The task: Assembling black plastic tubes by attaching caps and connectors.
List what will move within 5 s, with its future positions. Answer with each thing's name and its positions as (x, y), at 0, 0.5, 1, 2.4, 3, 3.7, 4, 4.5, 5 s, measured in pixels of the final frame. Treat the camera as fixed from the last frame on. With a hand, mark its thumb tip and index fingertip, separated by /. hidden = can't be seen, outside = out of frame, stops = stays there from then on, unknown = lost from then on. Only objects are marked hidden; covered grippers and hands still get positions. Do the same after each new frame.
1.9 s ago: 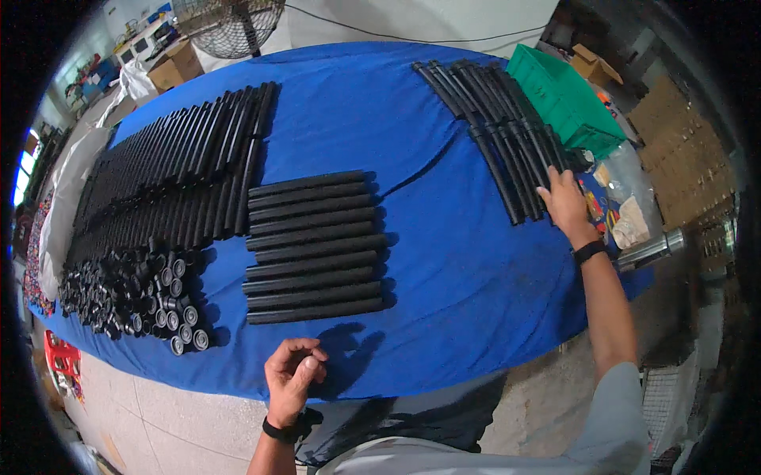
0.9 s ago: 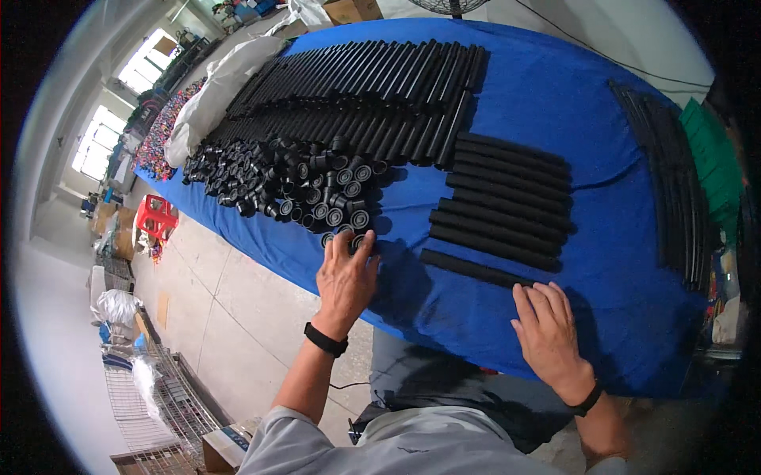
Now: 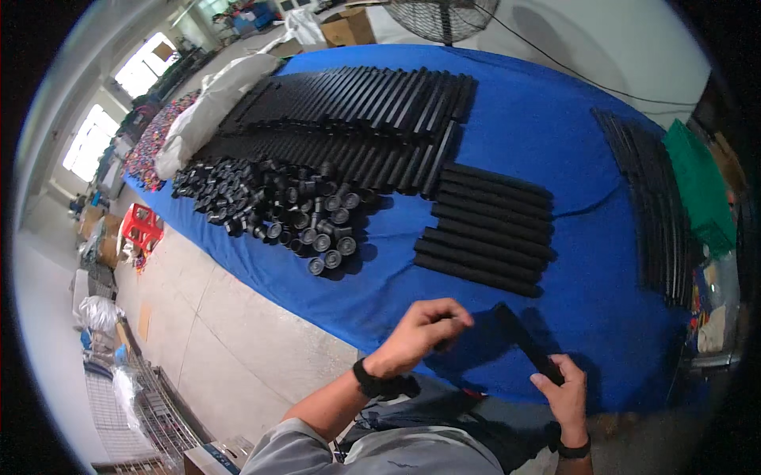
black plastic tube: (529, 344) (568, 354) (565, 353) (561, 357) (603, 356) (565, 383) (558, 381) (544, 384) (496, 376)
round black plastic cap: (444, 332) (530, 330) (529, 332) (523, 361) (514, 364) (532, 367) (510, 327) (500, 325) (482, 317)
left hand: (457, 327)/(464, 325) (545, 362)/(571, 331) (549, 370)/(578, 336) (549, 380)/(562, 346) (538, 382)/(553, 360) (552, 394)/(568, 365) (504, 313)/(521, 302) (488, 302)/(509, 314) (461, 291)/(492, 306)
right hand: (533, 376)/(545, 360) (555, 377)/(573, 358) (558, 377)/(575, 353) (588, 365)/(573, 352) (589, 381)/(592, 354) (552, 408)/(567, 394) (543, 419)/(550, 397) (543, 425)/(536, 401) (508, 416)/(494, 396)

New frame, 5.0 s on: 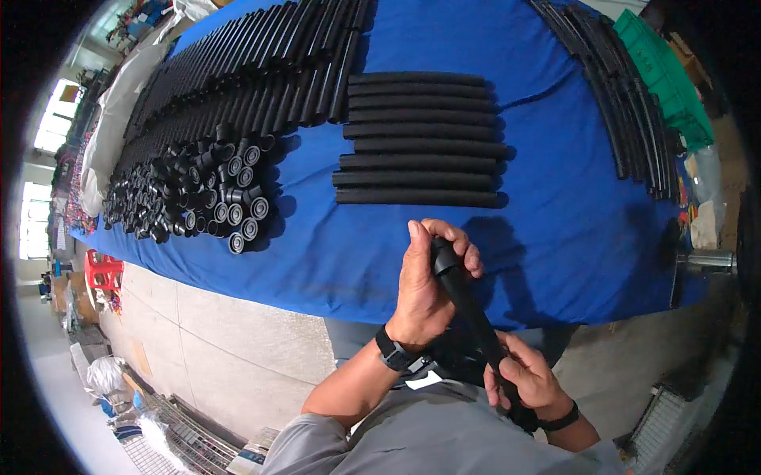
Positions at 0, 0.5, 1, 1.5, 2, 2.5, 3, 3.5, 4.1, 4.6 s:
black plastic tube: (478, 323) (470, 326) (471, 322) (458, 309) (464, 316) (454, 317) (448, 316) (446, 316) (449, 311) (456, 303)
round black plastic cap: (441, 253) (434, 261) (438, 260) (407, 257) (413, 267) (403, 260) (389, 263) stops
left hand: (406, 223)/(452, 232) (411, 228)/(444, 248) (404, 225)/(445, 233) (372, 220)/(414, 219) (358, 217)/(414, 207) (361, 215)/(412, 219) (355, 213)/(387, 221) (360, 219)/(393, 230) (404, 238)/(404, 258) (406, 237)/(405, 257)
right hand: (505, 359)/(483, 335) (492, 360)/(479, 324) (491, 359)/(490, 318) (480, 359)/(486, 314) (480, 356)/(488, 309) (475, 354)/(466, 319) (469, 355)/(464, 328) (475, 362)/(463, 350) (473, 353)/(464, 331) (481, 335)/(493, 312)

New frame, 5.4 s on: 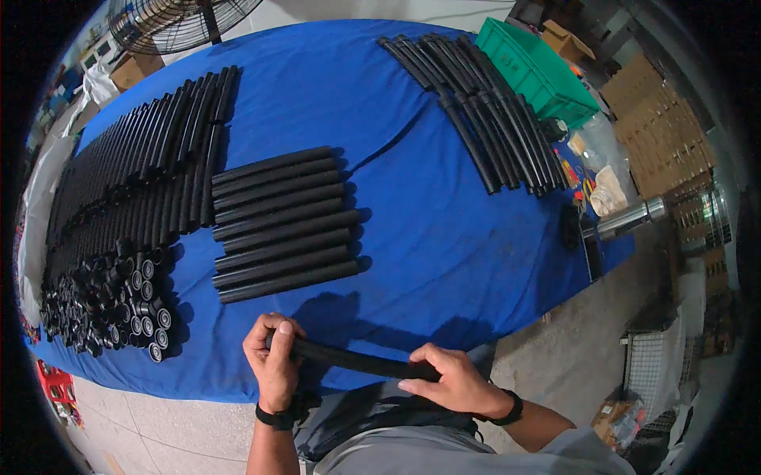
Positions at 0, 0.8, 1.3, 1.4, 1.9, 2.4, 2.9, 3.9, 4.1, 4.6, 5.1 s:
black plastic tube: (359, 362) (358, 367) (359, 363) (360, 361) (360, 374) (358, 360) (351, 377) (497, 138) stops
round black plastic cap: (278, 342) (277, 341) (278, 341) (279, 340) (280, 342) (279, 340) (283, 343) (469, 98) (472, 99) hidden hidden
left hand: (283, 320)/(291, 337) (281, 321)/(288, 333) (283, 319)/(291, 331) (283, 320)/(291, 331) (285, 321)/(292, 334) (286, 319)/(291, 332) (289, 328)/(295, 325) (303, 331)/(308, 314) (304, 328)/(310, 316) (319, 323)/(322, 313) (247, 331)/(240, 321)
right hand: (404, 384)/(413, 362) (411, 398)/(414, 378) (398, 393)/(409, 363) (401, 387)/(413, 358) (403, 390)/(408, 387) (394, 391)/(401, 362) (390, 400)/(390, 381) (499, 150)/(510, 148) (500, 149)/(511, 149) (503, 146)/(517, 143) (365, 309)/(340, 275)

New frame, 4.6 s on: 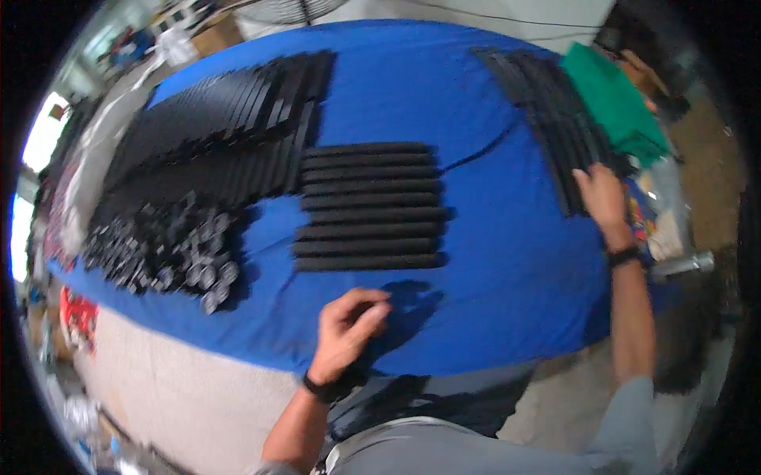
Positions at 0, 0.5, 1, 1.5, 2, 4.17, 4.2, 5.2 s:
black plastic tube: (367, 262) (348, 268) (348, 294) (438, 307) (466, 324) (444, 316) (443, 318) (493, 310)
round black plastic cap: (228, 273) (228, 273) (224, 268) (309, 325) (414, 331) (417, 325) (417, 326) (399, 298)
left hand: (381, 307)/(385, 300) (309, 302)/(304, 291) (242, 280)/(243, 263) (316, 307)/(321, 300) (445, 337)/(466, 295) (453, 343)/(471, 302) (453, 345)/(472, 303) (386, 262)/(419, 280)
right hand: (574, 173)/(587, 172) (426, 303)/(411, 267) (419, 299)/(411, 284) (480, 322)/(489, 308) (487, 328)/(505, 311) (509, 295)/(483, 288) (504, 296)/(478, 288) (516, 330)/(512, 305)

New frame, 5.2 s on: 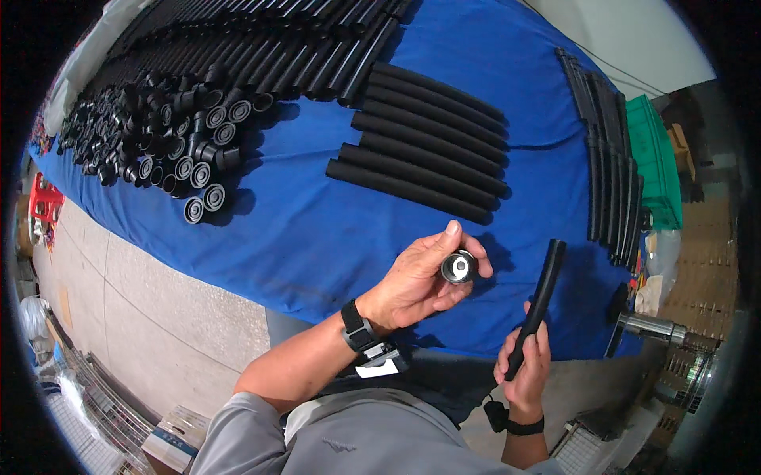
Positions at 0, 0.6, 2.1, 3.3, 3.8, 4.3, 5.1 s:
black plastic tube: (536, 309) (524, 319) (467, 321) (447, 332) (449, 325) (449, 325) (459, 321)
round black plastic cap: (459, 267) (455, 272) (447, 255) (411, 258) (417, 255) stops
left hand: (446, 220)/(476, 253) (446, 219)/(484, 254) (388, 203)/(439, 223) (365, 196)/(400, 221) (376, 197)/(402, 228) stops
right hand: (532, 331)/(528, 304) (516, 356)/(517, 327) (454, 364)/(468, 326) (437, 364)/(421, 339) (423, 362)/(441, 323) (423, 364)/(438, 324) (441, 363)/(455, 346)

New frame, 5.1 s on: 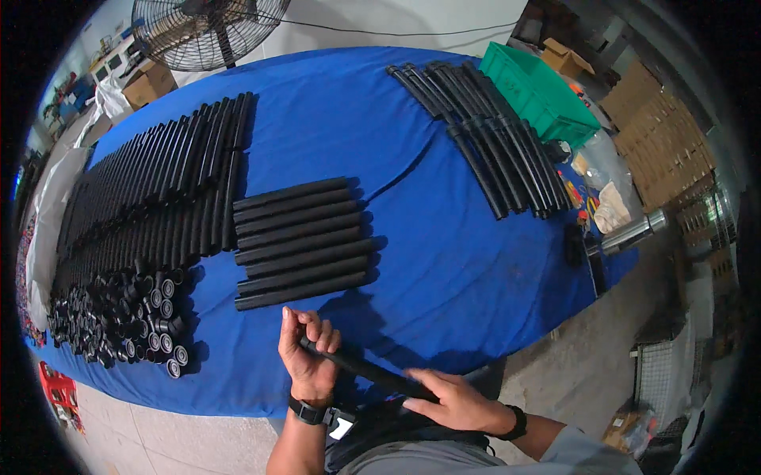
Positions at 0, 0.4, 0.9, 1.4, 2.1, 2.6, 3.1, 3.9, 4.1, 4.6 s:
black plastic tube: (375, 373) (375, 370) (372, 372) (369, 380) (470, 178) stops
black plastic tube: (301, 291) (301, 291) (301, 291) (301, 291) (301, 291) (301, 291) (301, 291) (300, 331) (307, 337) (324, 346)
round black plastic cap: (309, 342) (310, 342) (307, 343) (310, 344) (447, 136) (450, 133) (443, 136) stops
left hand: (280, 309)/(303, 320) (281, 310)/(303, 319) (280, 309)/(303, 318) (280, 310)/(305, 316) (307, 304)/(350, 293) (315, 309)/(353, 298) (336, 319)/(366, 303) (190, 361)/(171, 350) (185, 331)/(162, 310) (183, 278)/(182, 264)
right hand: (406, 405)/(415, 385) (409, 397)/(420, 381) (412, 406)/(418, 390) (405, 411)/(412, 398) (473, 197)/(485, 191) (474, 188)/(485, 176) (459, 195)/(465, 184) (357, 327)/(340, 303) (364, 338)/(356, 321) (379, 353)/(373, 335)

